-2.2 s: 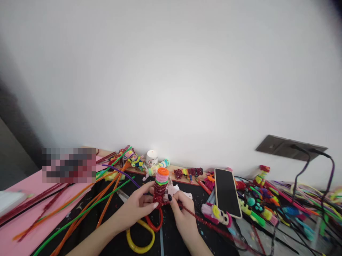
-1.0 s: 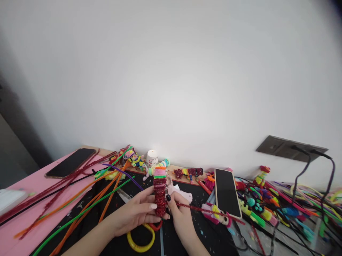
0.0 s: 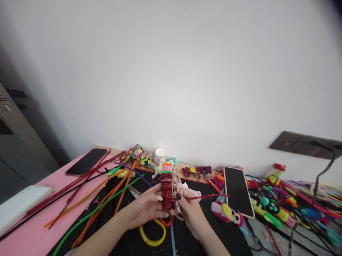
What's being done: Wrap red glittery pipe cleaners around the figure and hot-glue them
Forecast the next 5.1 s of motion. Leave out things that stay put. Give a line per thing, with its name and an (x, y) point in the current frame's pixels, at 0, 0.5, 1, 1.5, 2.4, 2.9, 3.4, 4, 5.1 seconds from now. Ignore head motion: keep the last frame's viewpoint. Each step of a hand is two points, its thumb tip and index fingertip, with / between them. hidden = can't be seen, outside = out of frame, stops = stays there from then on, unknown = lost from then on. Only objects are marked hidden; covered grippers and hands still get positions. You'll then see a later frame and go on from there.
red-wrapped pipe cleaner figure with orange top: (167, 187) (166, 187) (167, 185) (166, 185) (167, 187) (167, 185) (165, 184) (158, 176) (159, 171)
red glittery pipe cleaner: (203, 197) (204, 199) (207, 203) (209, 212) (210, 213) (210, 212) (197, 233) (154, 151) hidden
left hand: (164, 199)/(173, 186) (164, 199)/(173, 189) (166, 195)/(170, 180) (164, 197)/(171, 183) (167, 196)/(172, 181) (167, 196)/(171, 178) (164, 196)/(165, 172) (159, 181)/(162, 172) (160, 180)/(151, 164)
right hand: (178, 194)/(179, 204) (175, 196)/(177, 202) (175, 195)/(178, 202) (175, 197)/(177, 206) (174, 198)/(176, 208) (175, 198)/(176, 206) (173, 204)/(171, 212) (187, 198)/(185, 182) (179, 199)/(182, 202)

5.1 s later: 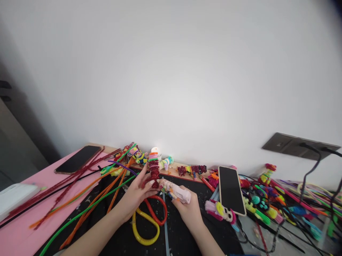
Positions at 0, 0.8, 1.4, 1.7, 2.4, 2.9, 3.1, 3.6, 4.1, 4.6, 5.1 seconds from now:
red-wrapped pipe cleaner figure with orange top: (154, 170) (153, 169) (152, 169) (153, 169) (162, 178) (161, 178) (161, 178) (162, 180) (163, 181) stops
red glittery pipe cleaner: hidden (137, 178) (139, 175) (184, 213) (195, 227) (193, 230) (193, 229) (191, 227) (192, 229) stops
left hand: (155, 179)/(147, 162) (153, 179)/(147, 162) (152, 178)/(145, 160) (153, 179)/(144, 161) (158, 189)/(154, 167) (158, 189)/(153, 167) (157, 188)/(153, 165) (159, 189)/(153, 164) (160, 191)/(156, 166) (159, 192)/(159, 169) (159, 193)/(160, 170)
right hand: (174, 198)/(176, 201) (175, 197)/(178, 199) (181, 194)/(177, 183) (179, 198)/(176, 178) (173, 198)/(175, 207) (173, 196)/(170, 202) (174, 195)/(169, 197) (173, 194)/(169, 199) (173, 195)/(168, 200) (171, 196)/(170, 205) (171, 196)/(168, 204)

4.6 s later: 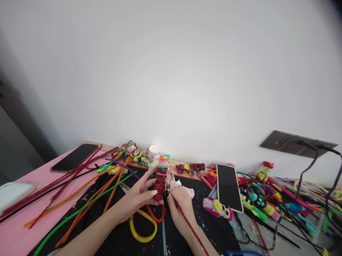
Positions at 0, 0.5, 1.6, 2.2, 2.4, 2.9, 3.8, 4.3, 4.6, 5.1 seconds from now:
red glittery pipe cleaner: (191, 227) (191, 227) (196, 226) (195, 223) (195, 222) (196, 224) (197, 227) (195, 228) (190, 227) (178, 229)
left hand: (157, 190)/(157, 167) (157, 190)/(158, 168) (158, 192)/(159, 169) (159, 192)/(161, 173) (160, 192)/(162, 172) (161, 193)/(160, 171) (161, 195)/(156, 166) (161, 195)/(155, 167) (162, 194)/(155, 167) (161, 193)/(151, 165)
right hand: (170, 194)/(168, 202) (169, 194)/(166, 202) (168, 194)/(167, 204) (169, 194)/(167, 203) (170, 194)/(168, 203) (170, 194)/(169, 204) (168, 196)/(168, 205) (168, 196)/(168, 205) (168, 197)/(169, 205) (167, 201)/(164, 205)

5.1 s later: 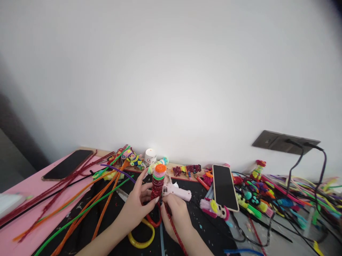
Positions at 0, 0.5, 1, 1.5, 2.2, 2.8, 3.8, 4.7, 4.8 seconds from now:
red-wrapped pipe cleaner figure with orange top: (158, 184) (158, 182) (149, 172) (146, 173) (144, 172) (145, 172) (145, 172) (145, 172) (149, 173)
red glittery pipe cleaner: (175, 231) (183, 229) (180, 195) (165, 206) (141, 225) (148, 227) (146, 226) (153, 224) (170, 229)
pale pink hot glue gun: (175, 190) (175, 190) (169, 185) (172, 186) (171, 191) (170, 191) (172, 189) (170, 185) (173, 188)
left hand: (158, 196)/(148, 169) (157, 196)/(148, 170) (150, 183)/(143, 166) (148, 181)/(147, 167) (147, 181)/(143, 164) (148, 181)/(144, 163) (148, 181)/(143, 164) (148, 182)/(142, 165) (151, 184)/(143, 165)
right hand: (165, 204)/(161, 208) (166, 204)/(164, 211) (173, 194)/(172, 181) (177, 192)/(175, 181) (169, 198)/(170, 198) (170, 199)/(172, 201) (171, 195)/(169, 194) (174, 196)/(174, 179) (165, 202)/(166, 187)

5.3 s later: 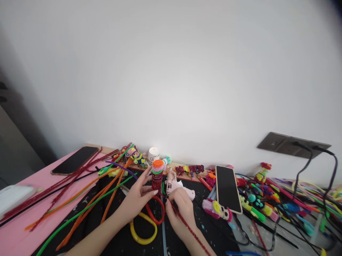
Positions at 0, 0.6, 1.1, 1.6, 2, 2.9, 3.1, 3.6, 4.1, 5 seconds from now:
red-wrapped pipe cleaner figure with orange top: (157, 178) (157, 178) (157, 179) (158, 181) (158, 183) (160, 183) (160, 183) (160, 185) (159, 185) (163, 185)
red glittery pipe cleaner: (189, 228) (190, 227) (192, 225) (192, 225) (194, 226) (192, 227) (192, 227) (194, 226) (197, 227) (198, 225)
left hand: (156, 189)/(150, 166) (156, 189)/(150, 166) (157, 190)/(152, 165) (159, 191)/(158, 169) (160, 193)/(158, 169) (159, 194)/(162, 175) (158, 194)/(161, 174) (159, 195)/(165, 178) (158, 197)/(166, 181) (159, 196)/(160, 172)

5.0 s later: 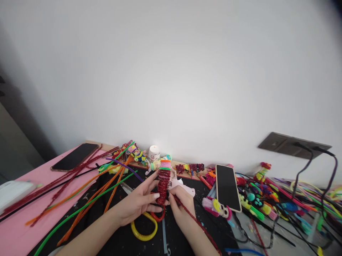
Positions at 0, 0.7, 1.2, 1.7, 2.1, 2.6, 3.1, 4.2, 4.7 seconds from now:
red-wrapped pipe cleaner figure with orange top: (164, 183) (164, 184) (163, 184) (164, 184) (162, 184) (162, 184) (157, 186) stops
red glittery pipe cleaner: (198, 223) (202, 214) (198, 201) (199, 199) (198, 197) (199, 198) (194, 197) (187, 187) (185, 186)
left hand: (160, 194)/(161, 170) (160, 194)/(161, 170) (159, 195)/(161, 172) (159, 195)/(162, 175) (160, 194)/(161, 172) (158, 194)/(161, 174) (162, 188)/(164, 184) stops
right hand: (170, 193)/(169, 200) (169, 192)/(163, 196) (167, 193)/(165, 202) (170, 191)/(164, 196) (169, 189)/(165, 195) (169, 189)/(163, 190) (163, 194)/(162, 196) (168, 189)/(170, 193) (167, 190)/(169, 192)

